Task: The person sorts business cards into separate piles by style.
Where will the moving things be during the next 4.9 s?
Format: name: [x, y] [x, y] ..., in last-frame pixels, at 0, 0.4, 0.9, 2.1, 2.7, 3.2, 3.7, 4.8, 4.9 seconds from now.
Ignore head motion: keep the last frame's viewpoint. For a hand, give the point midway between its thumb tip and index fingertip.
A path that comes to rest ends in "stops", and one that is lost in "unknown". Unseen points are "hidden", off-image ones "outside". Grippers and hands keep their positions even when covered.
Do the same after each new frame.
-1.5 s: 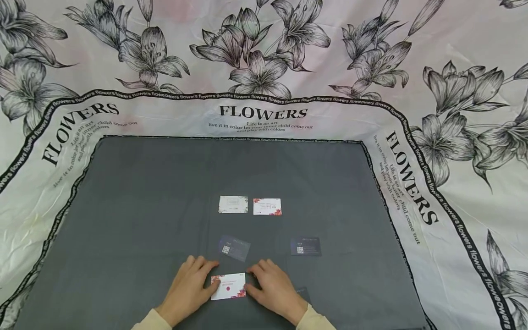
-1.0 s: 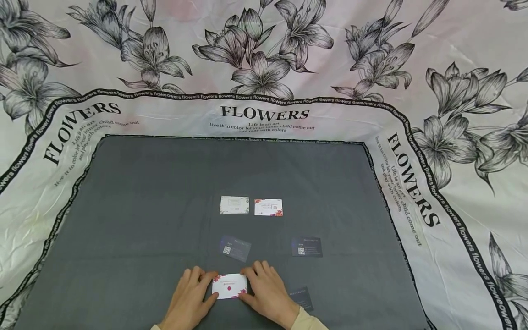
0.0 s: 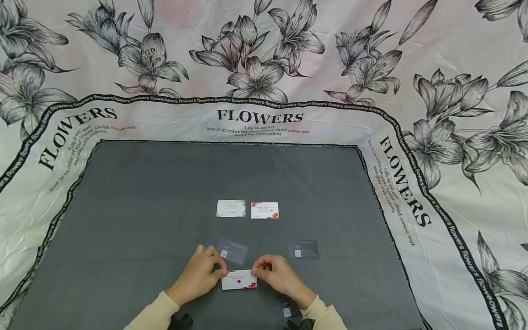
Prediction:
white business card with red flowers: [239, 280] [258, 243] [268, 215] [266, 212] stops
left hand: [232, 272] [251, 236] [259, 208] [258, 202] [261, 205] [260, 211] [256, 212] [229, 243] [228, 242]
right hand: [256, 268] [275, 233] [283, 203] [282, 203] [276, 204] [276, 210] [277, 213] [245, 249] [245, 249]

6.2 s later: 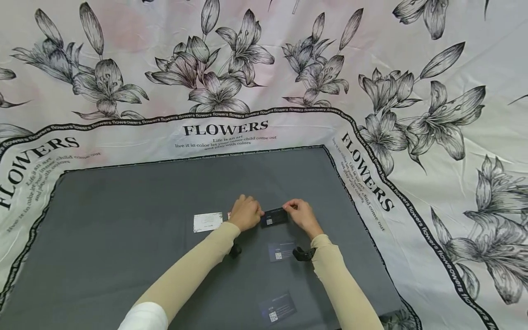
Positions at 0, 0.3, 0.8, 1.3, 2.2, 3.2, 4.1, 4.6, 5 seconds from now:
dark blue business card: [283, 251] [283, 251] [283, 251] [283, 251] [283, 250] [280, 240] [276, 214] stops
left hand: [265, 215] [266, 210] [266, 210] [272, 214] [276, 249] [271, 234] [269, 209] stops
right hand: [287, 207] [288, 206] [287, 206] [287, 208] [291, 247] [295, 228] [289, 204] stops

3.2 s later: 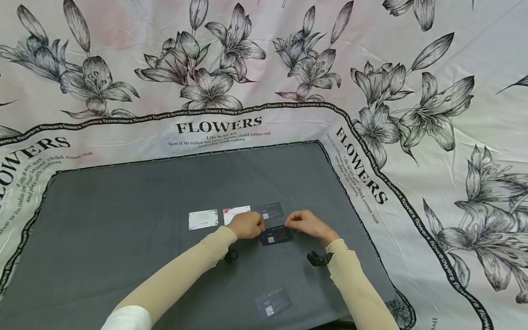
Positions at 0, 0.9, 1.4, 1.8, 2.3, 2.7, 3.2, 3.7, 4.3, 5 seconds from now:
dark blue business card: [276, 236] [272, 210] stops
dark blue business card: [274, 303] [274, 303] [274, 303] [274, 303] [274, 303] [274, 303] [274, 303] [274, 303] [275, 301] [276, 283]
left hand: [266, 230] [264, 206] [262, 205] [262, 205] [262, 205] [261, 201] [268, 227] [266, 291] [267, 301] [266, 281]
right hand: [290, 223] [284, 200] [282, 201] [282, 201] [282, 201] [282, 202] [281, 211] [282, 284] [285, 296] [285, 277]

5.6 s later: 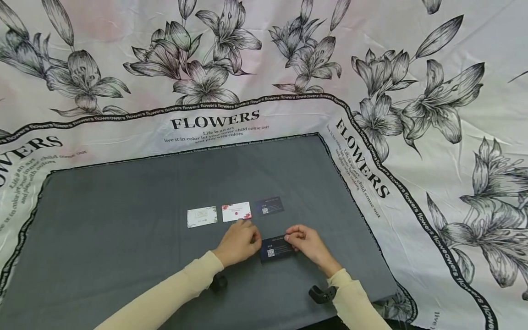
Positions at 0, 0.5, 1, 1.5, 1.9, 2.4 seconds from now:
dark blue business card: [276, 247] [272, 208] stops
left hand: [262, 241] [260, 207] [258, 205] stops
right hand: [289, 235] [287, 196] [283, 194] stops

